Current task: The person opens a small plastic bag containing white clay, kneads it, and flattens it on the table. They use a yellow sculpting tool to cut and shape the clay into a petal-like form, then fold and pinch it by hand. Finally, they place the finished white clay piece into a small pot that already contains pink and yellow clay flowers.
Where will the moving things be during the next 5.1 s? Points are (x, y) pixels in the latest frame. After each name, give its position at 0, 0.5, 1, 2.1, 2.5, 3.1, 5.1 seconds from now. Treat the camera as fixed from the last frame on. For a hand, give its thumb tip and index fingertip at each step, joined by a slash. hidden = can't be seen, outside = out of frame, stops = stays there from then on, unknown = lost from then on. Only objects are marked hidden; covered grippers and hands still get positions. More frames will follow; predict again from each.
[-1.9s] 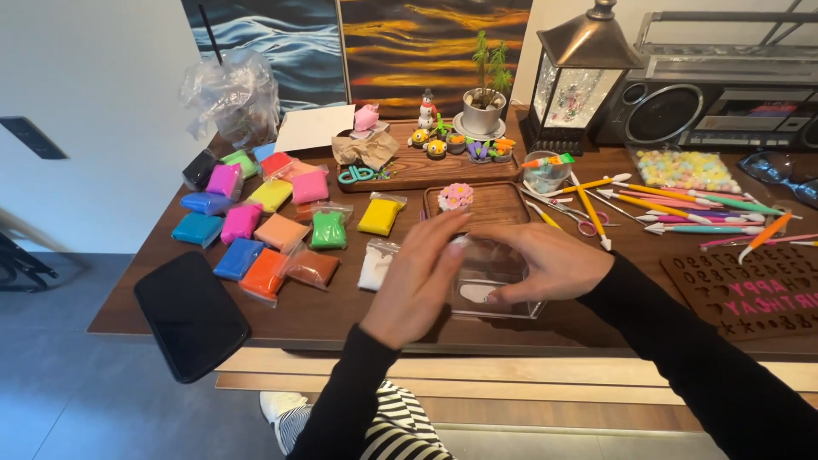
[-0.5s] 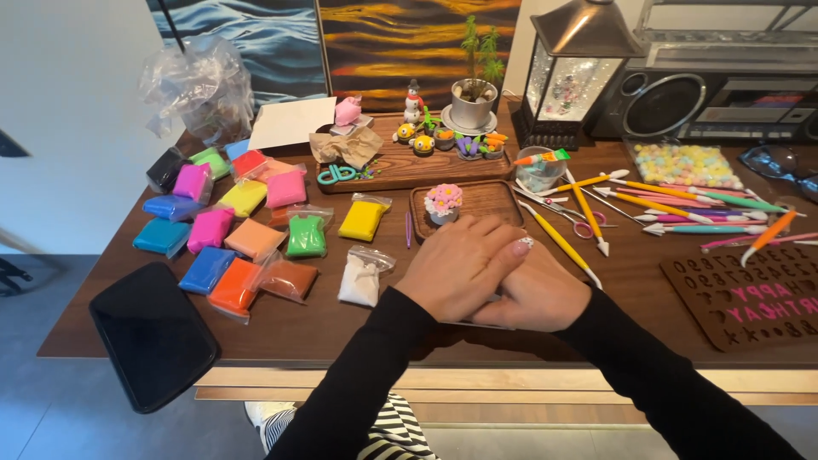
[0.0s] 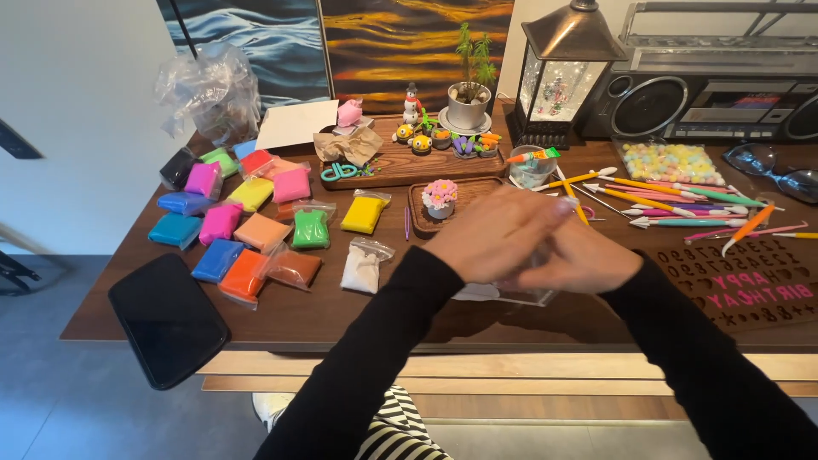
clear plastic box: (509, 279) (523, 286) (521, 282) (483, 284) (480, 282) (566, 232) hidden
left hand: (565, 206)/(564, 219) (571, 227)/(573, 223) (549, 190)/(576, 199) (524, 222)/(524, 213) (521, 223)/(522, 213) (398, 229)/(415, 209) (472, 301)/(455, 258)
right hand: (499, 289)/(492, 237) (512, 308)/(507, 257) (521, 304)/(525, 269) (471, 294)/(471, 255) (458, 295)/(462, 247) (565, 237)/(560, 174) (734, 266)/(747, 257)

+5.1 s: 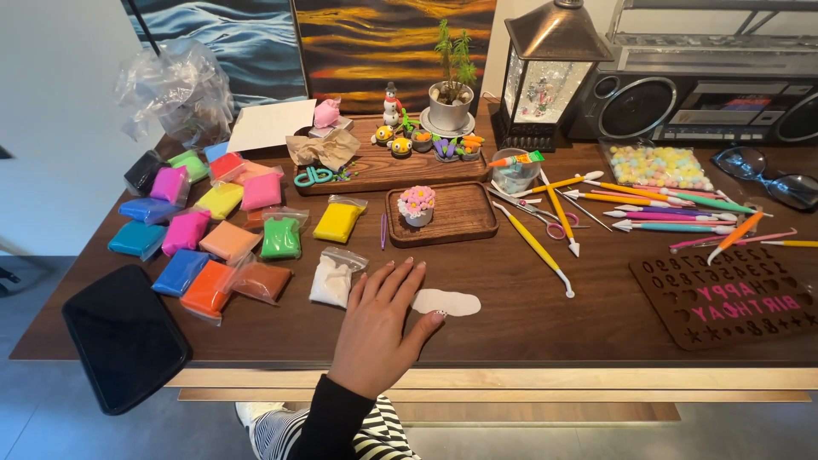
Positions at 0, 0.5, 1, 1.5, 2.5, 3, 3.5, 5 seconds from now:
left hand: (441, 314)/(425, 268) (443, 321)/(433, 273) (441, 325)/(421, 265) (438, 323)/(414, 261) (430, 316)/(409, 264) (436, 326)/(419, 267) (439, 330)/(427, 270) (431, 334)/(429, 276)
right hand: (712, 277)/(726, 266) (498, 276)/(493, 254) (464, 315)/(444, 261) (460, 304)/(435, 250) (462, 304)/(429, 250) (484, 294)/(451, 237) (489, 308)/(455, 251) (494, 294)/(466, 238)

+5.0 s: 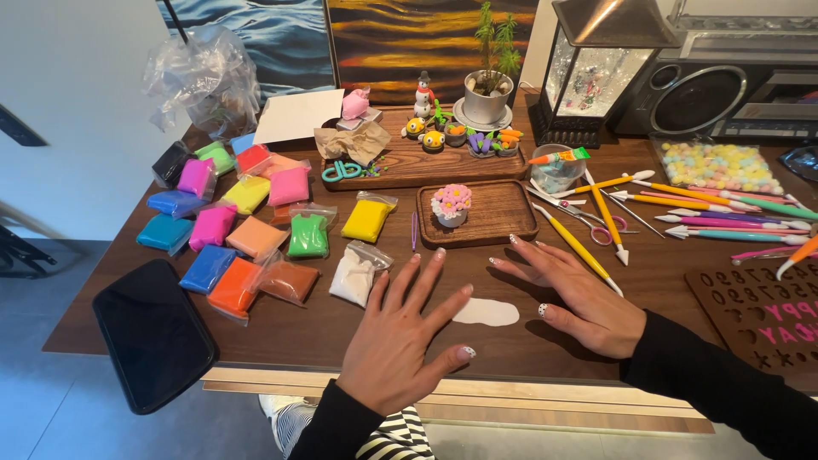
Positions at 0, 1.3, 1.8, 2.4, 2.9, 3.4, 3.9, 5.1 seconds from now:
yellow sculpting tool with curved ball tips: (579, 248) (617, 266) (600, 261) stops
yellow sculpting tool with white blade and cone tips: (605, 215) (605, 215) (605, 215) (647, 198) (775, 257) (622, 328) (618, 321) (630, 322)
flat piece of white clay: (484, 312) (484, 312) (484, 312) (484, 312) (484, 312) (484, 312) (484, 312) (502, 316)
left hand: (472, 347)/(469, 283) (468, 349)/(452, 279) (468, 348)/(444, 280) (463, 339)/(439, 275) (487, 333)/(476, 286) (511, 335)/(506, 293) (514, 334)/(512, 293) (513, 303)/(513, 310)
right hand: (543, 308)/(512, 244) (615, 275)/(629, 289) (644, 173)/(657, 181) (635, 183)/(631, 195) (800, 284)/(755, 240) (586, 319)/(584, 319) (589, 316)/(586, 316) (603, 321)/(599, 315)

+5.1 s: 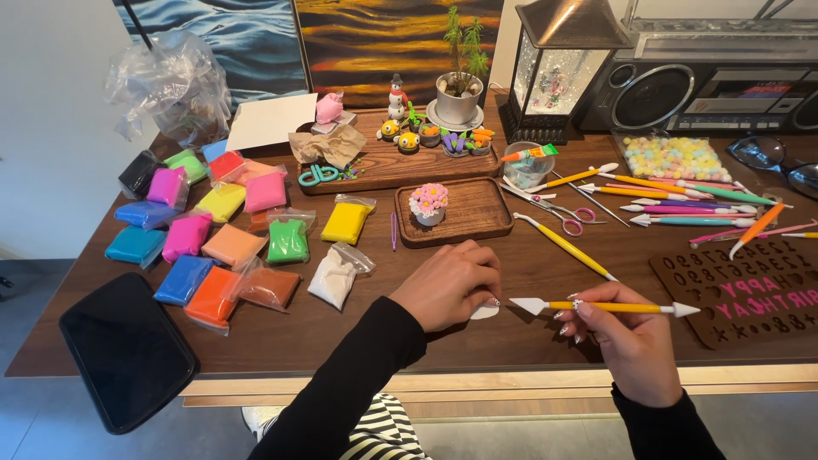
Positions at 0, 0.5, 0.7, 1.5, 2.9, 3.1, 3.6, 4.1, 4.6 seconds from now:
yellow sculpting tool with white blade and cone tips: (603, 307) (572, 339) (581, 337) (556, 367) (559, 371) (545, 375) (546, 377) (539, 376) (535, 371)
left hand: (494, 297)/(494, 303) (478, 296)/(490, 277) (474, 300)/(487, 280) (481, 306)/(468, 318) (497, 292)/(479, 309) (493, 284)/(478, 310) (499, 291)/(476, 309) (496, 286)/(476, 309) (460, 283)/(447, 309)
right hand: (579, 308)/(576, 303) (544, 334)/(543, 328) (550, 332)/(549, 327) (531, 346)/(533, 346) (540, 347)/(539, 351) (522, 348)/(524, 354) (522, 349)/(522, 356) (520, 348)/(519, 355) (515, 345)/(517, 357)

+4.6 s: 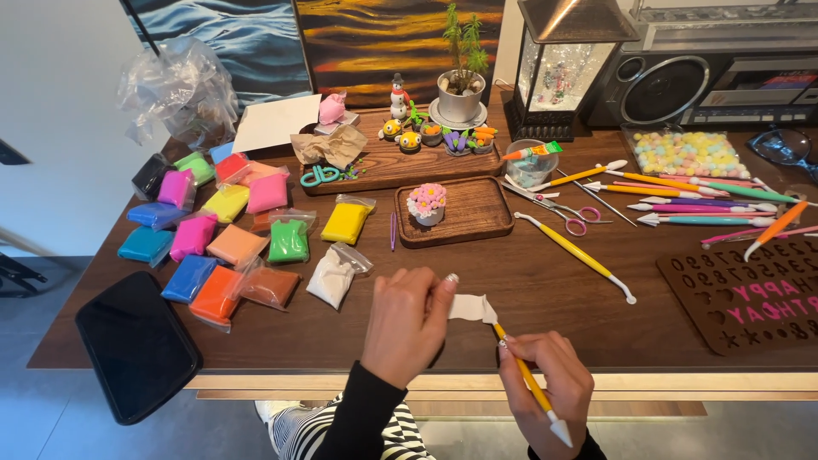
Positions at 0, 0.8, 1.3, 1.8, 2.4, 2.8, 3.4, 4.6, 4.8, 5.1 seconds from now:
yellow sculpting tool with white blade and cone tips: (525, 372) (541, 367) (525, 373) (520, 379) (516, 367) (520, 371) (509, 374) (519, 370) (502, 373) (514, 367)
flat piece of white clay: (467, 307) hidden hidden hidden (468, 301) (467, 299) (462, 300) (453, 297) stops
left hand: (453, 283)/(439, 308) (488, 293)/(472, 308) (481, 290)/(465, 310) (483, 289)/(463, 314) (472, 289)/(457, 312) (480, 293)/(456, 312) (471, 290)/(456, 311) (463, 289)/(445, 310) (464, 287)/(445, 309) (464, 289)/(439, 314)
right hand: (507, 346)/(508, 358) (521, 344)/(521, 347) (507, 346)/(507, 357) (501, 347)/(501, 360) (499, 342)/(498, 350) (500, 344)/(500, 353) (495, 347)/(494, 358) (501, 344)/(500, 354) (485, 346)/(486, 358) (495, 342)/(495, 352)

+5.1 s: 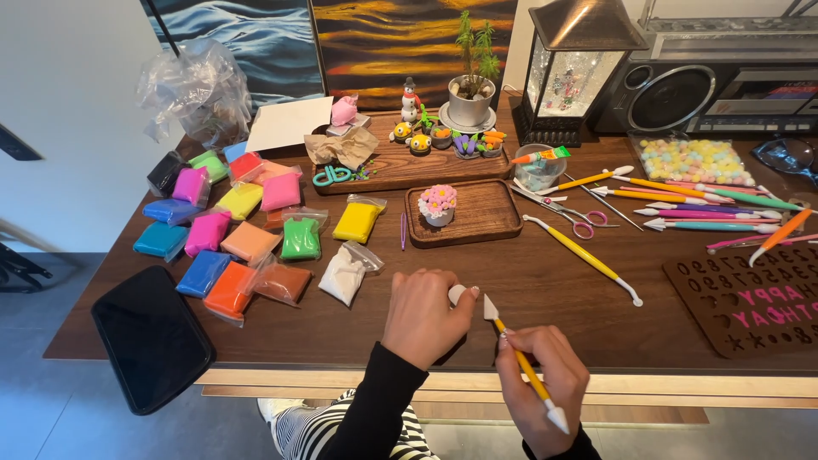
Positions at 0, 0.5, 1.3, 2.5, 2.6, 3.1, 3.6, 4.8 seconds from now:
yellow sculpting tool with white blade and cone tips: (524, 364) (509, 361) (515, 360) (495, 365) (498, 363) (498, 365) (502, 356) (495, 358)
flat piece of white clay: (458, 295) (451, 292) (442, 296) stops
left hand: (474, 288)/(449, 312) (465, 284)/(443, 310) (452, 281)/(429, 313) (468, 291)/(438, 310) (465, 291)/(436, 312) (464, 288)/(427, 312) (458, 285)/(429, 311) (457, 286)/(442, 303)
right hand: (505, 340)/(505, 349) (492, 342)/(493, 351) (496, 335)/(498, 344) (478, 340)/(479, 351) (479, 338)/(480, 349) (481, 339)/(483, 350) (484, 337)/(487, 343) (480, 339)/(482, 350)

